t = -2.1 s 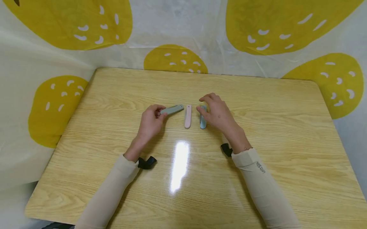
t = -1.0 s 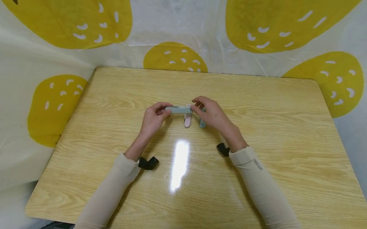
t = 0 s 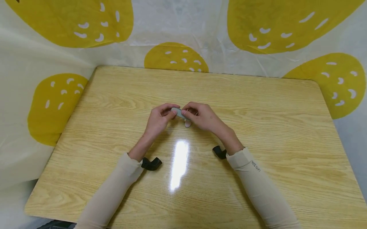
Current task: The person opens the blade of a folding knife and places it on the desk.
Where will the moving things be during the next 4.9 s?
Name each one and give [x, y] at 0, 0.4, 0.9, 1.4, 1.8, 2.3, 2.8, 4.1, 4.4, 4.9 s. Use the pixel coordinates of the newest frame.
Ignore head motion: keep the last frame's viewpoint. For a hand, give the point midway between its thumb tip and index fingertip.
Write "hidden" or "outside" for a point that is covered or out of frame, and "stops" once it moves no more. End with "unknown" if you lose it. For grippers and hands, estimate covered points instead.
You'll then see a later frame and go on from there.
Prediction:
green folding knife: [180, 114] [181, 114] [185, 116] [187, 116] [187, 116] [186, 116] [186, 116] [186, 116] [186, 115] [184, 112]
right hand: [185, 113] [187, 114] [186, 111] [189, 109] [191, 108] [195, 103] [194, 103] [199, 100] [201, 98] [203, 96]

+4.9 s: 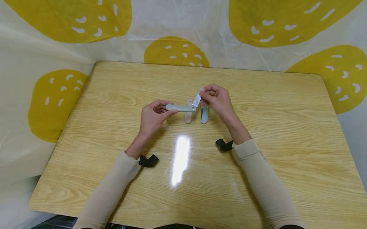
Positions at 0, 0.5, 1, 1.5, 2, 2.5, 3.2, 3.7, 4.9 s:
green folding knife: [185, 109] [184, 105] [182, 102] [181, 100] [181, 102] [180, 101] [167, 99] stops
left hand: [178, 107] [175, 106] [174, 104] [173, 105] [174, 108] [175, 109] [164, 107] [163, 110] [162, 115]

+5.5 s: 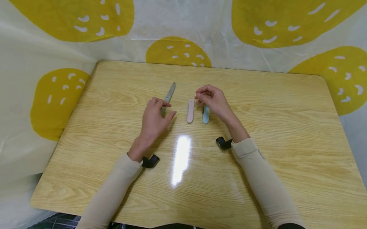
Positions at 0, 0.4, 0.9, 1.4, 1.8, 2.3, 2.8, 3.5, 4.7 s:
left hand: [175, 110] [188, 119] [192, 121] [192, 120] [193, 120] [192, 120] [189, 118] [184, 107] [185, 102]
right hand: [201, 93] [199, 94] [194, 98] [193, 102] [194, 104] [195, 105] [198, 100] [200, 103] [192, 106]

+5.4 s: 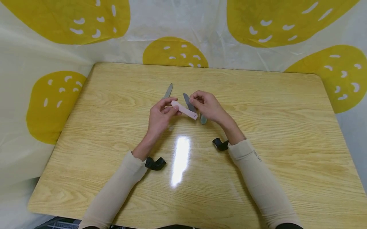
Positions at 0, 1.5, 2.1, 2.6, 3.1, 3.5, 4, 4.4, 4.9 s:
left hand: [181, 103] [182, 110] [184, 111] [187, 113] [183, 112] [182, 111] [179, 109] [179, 110] [181, 114]
right hand: [193, 101] [199, 97] [201, 93] [201, 92] [203, 91] [205, 92] [206, 93] [205, 93] [201, 90]

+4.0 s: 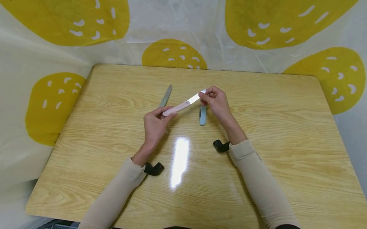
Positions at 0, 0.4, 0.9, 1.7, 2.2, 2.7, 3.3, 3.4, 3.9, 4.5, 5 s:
left hand: [178, 110] [179, 111] [180, 115] [181, 120] [181, 120] [181, 120] [181, 121] [181, 119] [193, 121] [202, 128] [203, 129]
right hand: [205, 95] [204, 94] [200, 91] [195, 88] [193, 90] [192, 92] [194, 93] [195, 93] [203, 99] [207, 107] [210, 109]

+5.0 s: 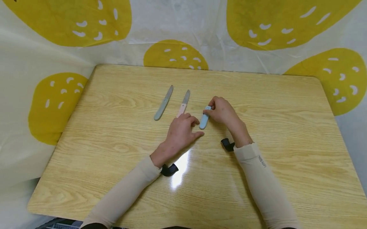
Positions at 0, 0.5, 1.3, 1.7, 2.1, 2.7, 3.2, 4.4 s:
light blue folding knife: [205, 118] [205, 119] [202, 109] [197, 109] [198, 114] stops
left hand: [204, 130] [204, 129] [199, 116] [195, 108] stops
right hand: [211, 110] [212, 111] [212, 102] [209, 106] [202, 111] [200, 110] stops

